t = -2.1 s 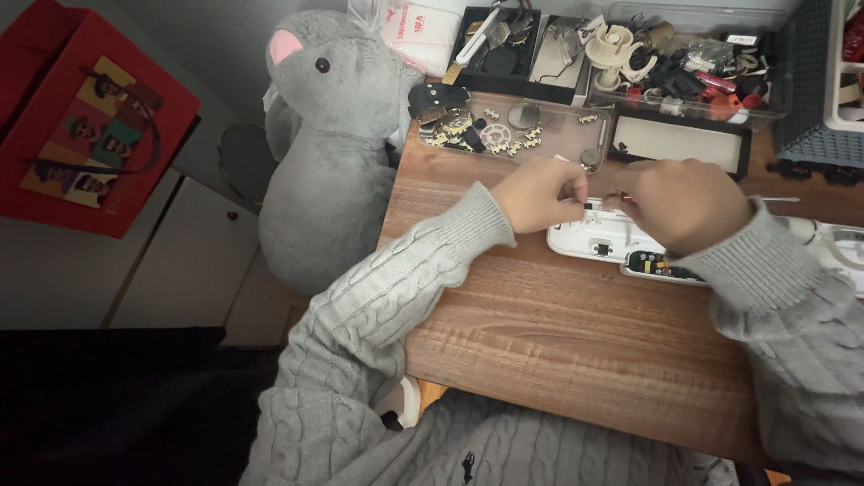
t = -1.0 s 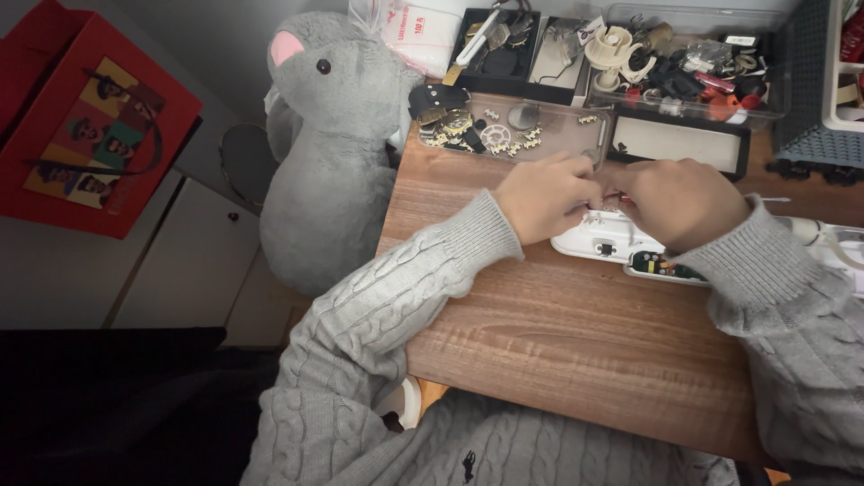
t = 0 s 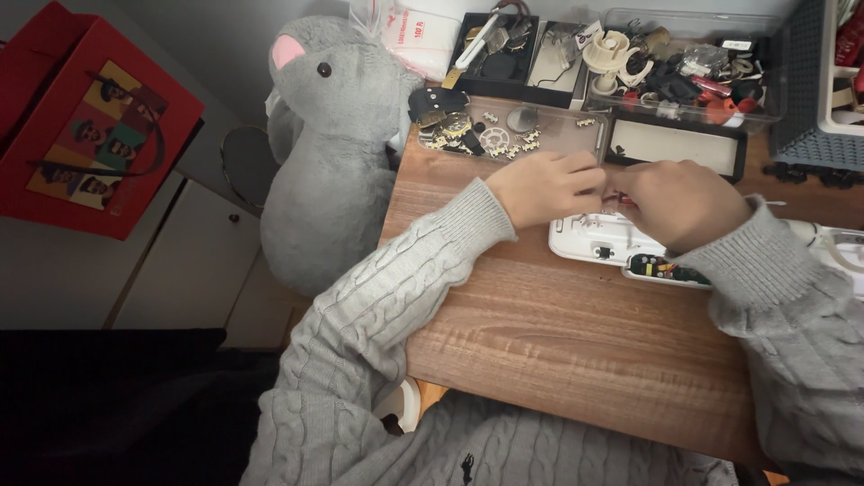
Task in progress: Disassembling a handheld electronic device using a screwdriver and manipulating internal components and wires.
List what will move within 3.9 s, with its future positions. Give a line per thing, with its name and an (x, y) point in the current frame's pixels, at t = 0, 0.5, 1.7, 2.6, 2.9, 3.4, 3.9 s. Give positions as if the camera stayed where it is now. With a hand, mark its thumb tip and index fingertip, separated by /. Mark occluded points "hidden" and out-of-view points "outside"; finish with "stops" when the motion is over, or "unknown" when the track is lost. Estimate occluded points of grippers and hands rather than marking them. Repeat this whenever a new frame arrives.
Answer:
left hand: (594, 189)/(587, 198) (592, 186)/(588, 198) (589, 217)/(581, 205) (587, 213)/(583, 213) (583, 214)/(579, 211) (582, 215)/(563, 204) (584, 217)/(565, 209)
right hand: (616, 205)/(612, 202) (617, 205)/(610, 206) (627, 207)/(602, 201) (628, 212)/(595, 198) (618, 209)/(599, 203) (600, 210)/(591, 197) (598, 213)/(590, 205)

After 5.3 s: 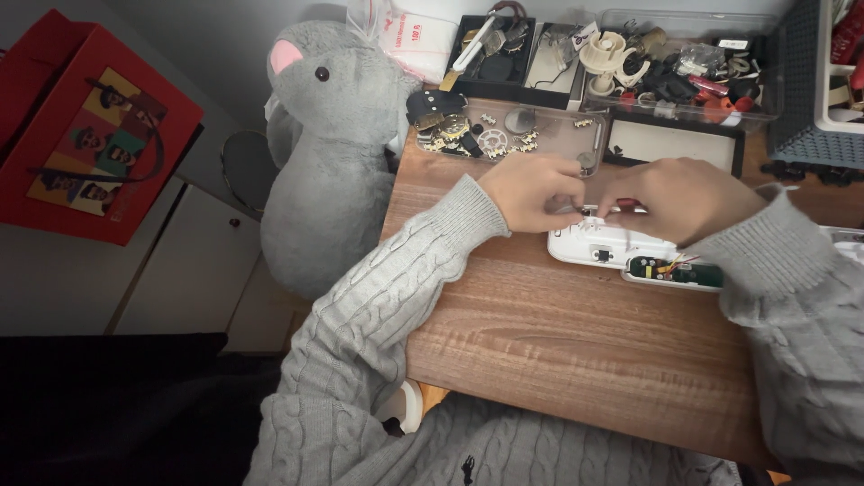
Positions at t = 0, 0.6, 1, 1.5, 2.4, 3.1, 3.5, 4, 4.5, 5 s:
red-handled screwdriver: (626, 203) (650, 201) (655, 202) (656, 204) (652, 204) (656, 205) (658, 206) (657, 209) (656, 207) (665, 215)
left hand: (581, 218)/(564, 211) (584, 217)/(572, 210) (588, 218)/(579, 216) (591, 215)/(579, 214) (598, 208)/(592, 207) (589, 216)/(588, 217) (587, 220)/(586, 215) (584, 219)/(590, 217) (581, 212)/(586, 214) (582, 213)/(583, 217)
right hand: (610, 225)/(604, 226) (629, 220)/(612, 223) (636, 220)/(616, 225) (636, 221)/(616, 224) (630, 220)/(614, 223) (639, 222)/(616, 224) (642, 223)/(617, 226) (640, 221)/(610, 223) (642, 215)/(604, 219) (633, 213)/(608, 222)

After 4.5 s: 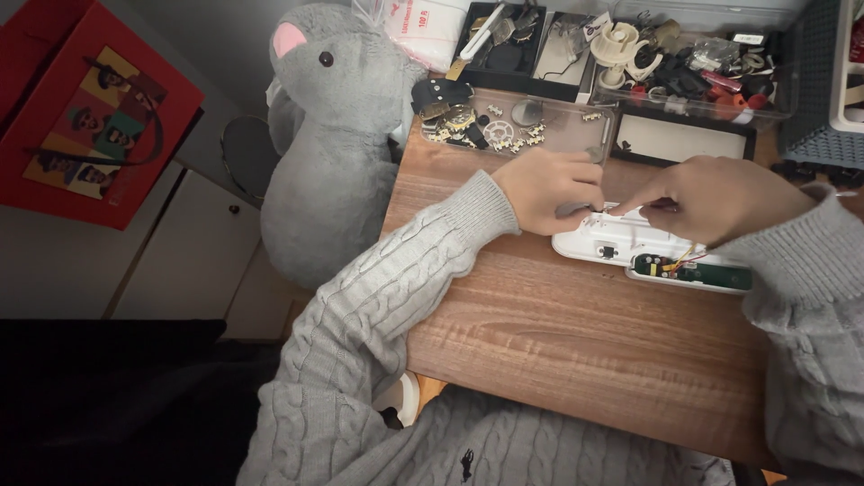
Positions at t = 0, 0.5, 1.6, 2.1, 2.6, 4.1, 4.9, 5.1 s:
red-handled screwdriver: (664, 204) (672, 213) (672, 220) (674, 215) (674, 217) (648, 244) hidden hidden
opened white electronic device: (655, 248) (654, 249) (653, 248) (652, 248) (653, 249) (635, 273) (618, 285) (618, 284)
left hand: (588, 208)/(593, 210) (589, 209)/(589, 212) (602, 208)/(592, 213) (599, 209)/(594, 214) (597, 206)/(595, 213) (646, 185)/(670, 179) (684, 167)/(699, 168) (695, 184)/(706, 176)
right hand: (650, 212)/(610, 216) (640, 210)/(614, 218) (642, 210)/(616, 217) (645, 207)/(615, 211) (643, 211)/(618, 212) (624, 238)/(600, 236) (604, 248)/(591, 247) (600, 248)/(592, 246)

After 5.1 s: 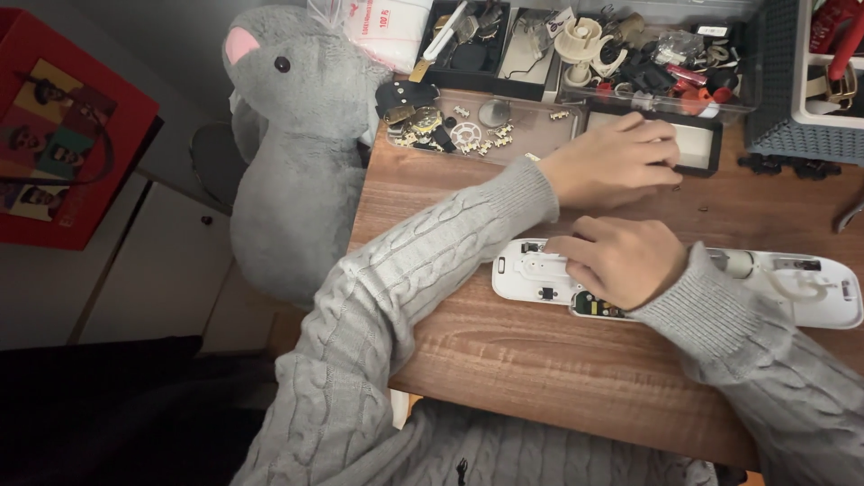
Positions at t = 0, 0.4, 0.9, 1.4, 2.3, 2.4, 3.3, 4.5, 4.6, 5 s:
opened white electronic device: (589, 289) (587, 293) (586, 291) (600, 257) stops
small black and silver component: (531, 247) (531, 247) (531, 247) (531, 247) (541, 213) stops
left hand: (661, 184)/(671, 176) (673, 194)/(678, 184) (658, 191)/(645, 185) (571, 164)/(577, 178) (549, 212)/(554, 210) (548, 210)/(552, 209) (548, 213)/(558, 210) (548, 207)/(556, 204) (549, 208)/(557, 203) (553, 213)/(562, 201)
right hand: (569, 253)/(562, 251) (567, 253)/(558, 253) (569, 249)/(554, 254) (587, 212)/(560, 221) (592, 216)/(559, 214) (591, 215)/(558, 213) (584, 213)/(563, 218) (587, 215)/(568, 219) (585, 214)/(566, 219) (584, 209)/(568, 207)

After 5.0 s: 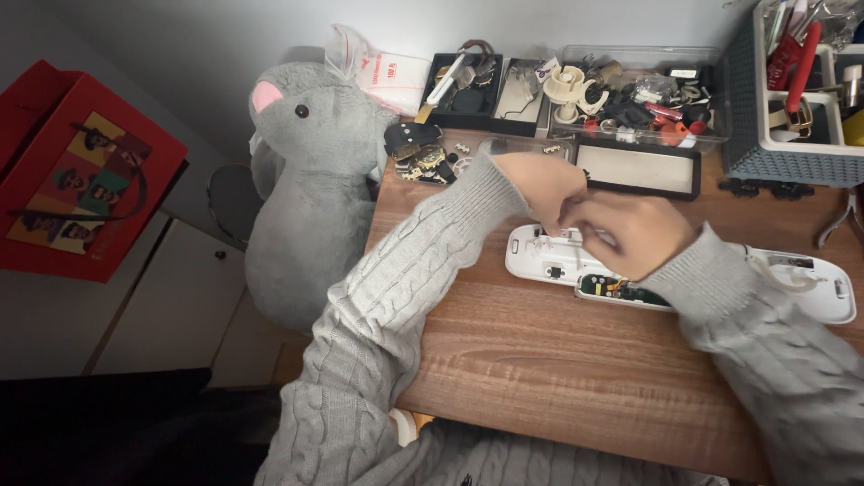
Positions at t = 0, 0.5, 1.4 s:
red-handled screwdriver: (605, 238) (620, 185) (588, 182)
right hand: (580, 229)/(565, 229) (622, 185)/(644, 150) (592, 182)/(606, 152)

